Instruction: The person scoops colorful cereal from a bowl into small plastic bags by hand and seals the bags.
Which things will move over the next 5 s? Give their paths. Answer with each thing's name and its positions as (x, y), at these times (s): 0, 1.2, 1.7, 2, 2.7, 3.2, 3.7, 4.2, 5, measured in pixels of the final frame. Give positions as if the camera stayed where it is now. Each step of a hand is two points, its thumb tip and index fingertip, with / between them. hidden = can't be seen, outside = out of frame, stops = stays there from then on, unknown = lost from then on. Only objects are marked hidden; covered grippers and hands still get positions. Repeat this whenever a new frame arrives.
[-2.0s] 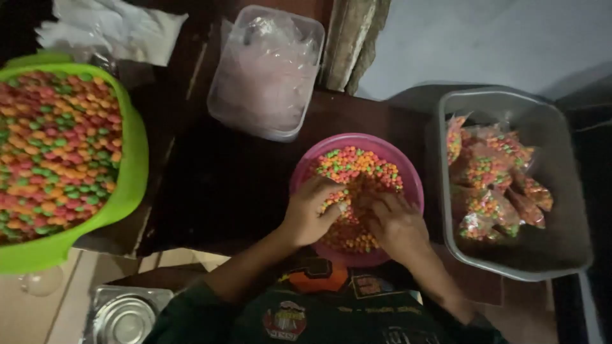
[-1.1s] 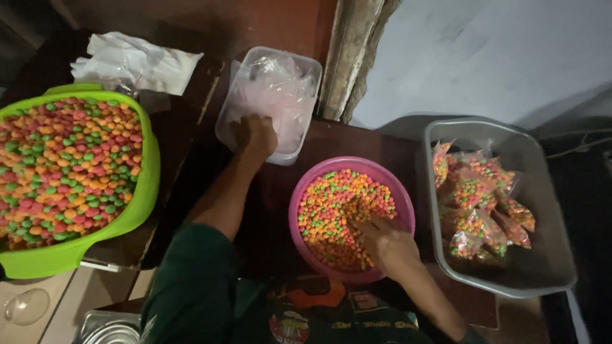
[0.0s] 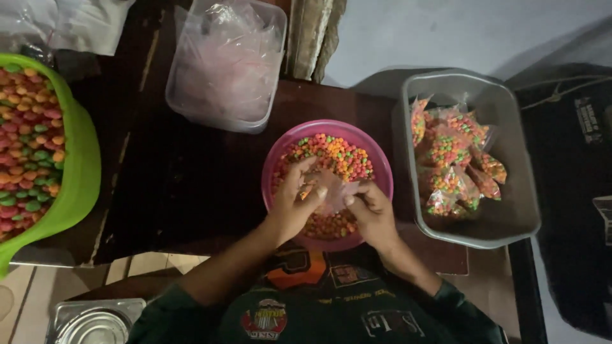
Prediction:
small clear plastic bag: (332, 193) (336, 201) (331, 191) (337, 180) (335, 192) (330, 208) (331, 214) (328, 192) (303, 180)
left hand: (324, 186)/(312, 156) (336, 196)/(334, 197) (335, 201)/(326, 201) (334, 206)/(320, 199) (326, 190)/(314, 203) (329, 196)/(328, 191) (337, 215)/(346, 183) (335, 200)/(327, 178) (320, 186)/(307, 162)
right hand: (347, 198)/(346, 193) (343, 202)/(339, 202) (331, 209)/(338, 209) (350, 191)/(347, 187) (341, 198)/(332, 198) (328, 217)/(325, 207) (321, 231)/(321, 227) (344, 203)/(340, 190) (342, 209)/(345, 207)

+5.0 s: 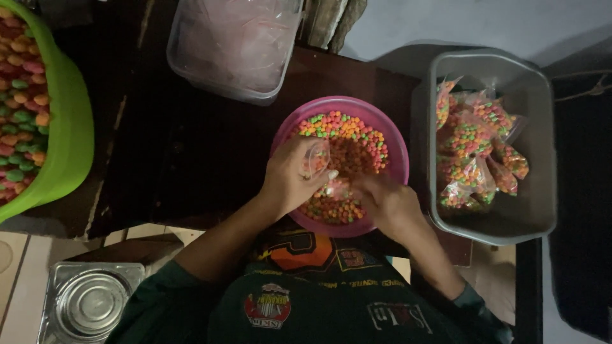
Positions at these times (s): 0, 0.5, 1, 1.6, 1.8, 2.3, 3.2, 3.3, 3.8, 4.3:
small clear plastic bag: (317, 161) (316, 161) (318, 161) (329, 167) (331, 175) (323, 169) (317, 160) (319, 161) (327, 174) (317, 159)
small translucent plastic scoop: (340, 188) (348, 164) (339, 181) (358, 172) (346, 171) (356, 162) (340, 182) (348, 178) (356, 159) (364, 142)
left hand: (334, 168)/(323, 141) (333, 170)/(321, 138) (334, 172)/(322, 146) (336, 180)/(326, 152) (337, 186)/(331, 159) (340, 178)/(328, 151) (335, 170)/(320, 140) (334, 167)/(322, 140) (334, 181)/(331, 157) (335, 169)/(321, 136)
right hand: (354, 193)/(357, 192) (359, 167)/(347, 167) (346, 184)/(342, 175) (374, 174)/(372, 167) (354, 172)/(352, 167) (381, 171)/(378, 177) (356, 185)/(350, 177) (364, 183)/(357, 175) (353, 173)/(340, 171) (384, 149)/(380, 152)

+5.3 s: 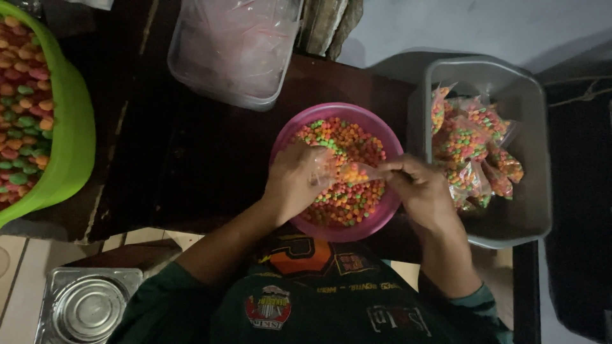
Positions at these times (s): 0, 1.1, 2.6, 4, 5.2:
small translucent plastic scoop: (357, 173) hidden (348, 160) hidden (348, 182)
right hand: (379, 175)/(372, 168) (349, 201)/(340, 195) (370, 167)/(359, 163) (344, 178)/(330, 175) (366, 181)/(364, 186)

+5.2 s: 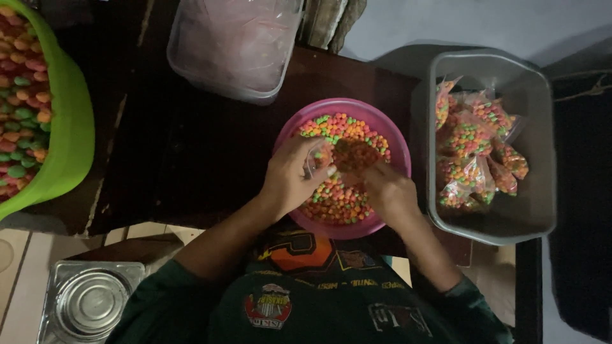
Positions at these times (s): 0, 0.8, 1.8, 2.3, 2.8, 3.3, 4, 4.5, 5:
small clear plastic bag: (319, 160) (321, 162) (328, 175) (321, 164) (320, 160) (327, 169) (322, 172) stops
small translucent plastic scoop: (350, 178) hidden hidden (366, 156) (337, 187) (350, 169) (334, 168) (332, 163) (356, 154)
left hand: (334, 166)/(326, 139) (337, 168)/(328, 140) (332, 176)/(330, 154) (335, 172)/(328, 141) (332, 165)/(328, 140) (337, 174)/(333, 147) (333, 175)/(332, 147) (337, 178)/(331, 148) (337, 171)/(334, 145)
right hand: (369, 177)/(366, 182) (370, 171)/(371, 176) (354, 183)/(343, 179) (392, 162)/(384, 166) (357, 183)/(346, 178) (368, 170)/(360, 163) (353, 178)/(342, 178) (341, 179)/(341, 180) (392, 162)/(389, 171)

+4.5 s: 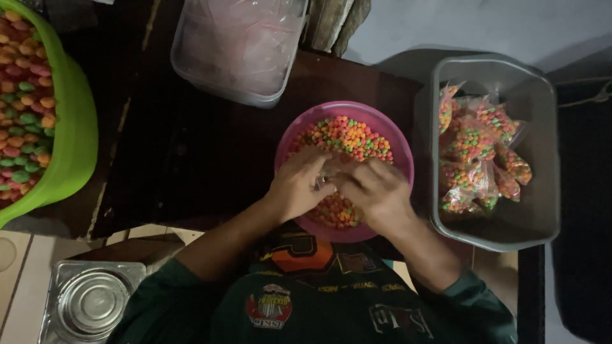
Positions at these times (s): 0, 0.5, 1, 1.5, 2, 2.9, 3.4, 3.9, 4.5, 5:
small clear plastic bag: (324, 177) (323, 173) (322, 167) (327, 171) (326, 176) (320, 167) (319, 167) (330, 174) (334, 180) (349, 184)
small translucent plastic scoop: (335, 167) (359, 158) (334, 191) (362, 178) (342, 165) (334, 192) (352, 187) (344, 169) hidden hidden
left hand: (340, 182)/(334, 151) (340, 175)/(337, 149) (334, 173)/(331, 141) (338, 177)/(337, 149) (338, 178)/(338, 150) (334, 177)/(331, 144) (334, 169)/(330, 139) (339, 178)/(337, 153) (348, 198)/(352, 152) (356, 200)/(355, 164)
right hand: (344, 183)/(343, 185) (395, 166)/(392, 176) (346, 190)/(337, 187) (381, 177)/(377, 171) (373, 183)/(356, 175) (343, 194)/(333, 187) (366, 186)/(359, 180) (370, 179)/(351, 177) (365, 185)/(365, 167) (374, 185)/(371, 174)

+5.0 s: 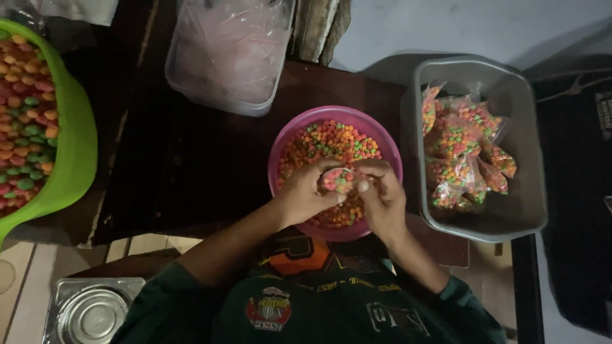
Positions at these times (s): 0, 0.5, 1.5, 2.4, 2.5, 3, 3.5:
small clear plastic bag: (338, 181) (339, 193) (333, 196) (334, 192) (336, 191) stops
left hand: (346, 196)/(344, 162) (351, 197)/(348, 174) (341, 187)/(342, 181) (328, 178)/(331, 177) (327, 177)/(330, 179) (338, 179)/(338, 175) (335, 175)/(337, 174)
right hand: (361, 179)/(358, 170) (350, 191)/(349, 189) (345, 187)/(349, 179) (349, 184)/(352, 181) (350, 179)/(352, 180) (344, 186)/(346, 188) (352, 179)/(354, 182)

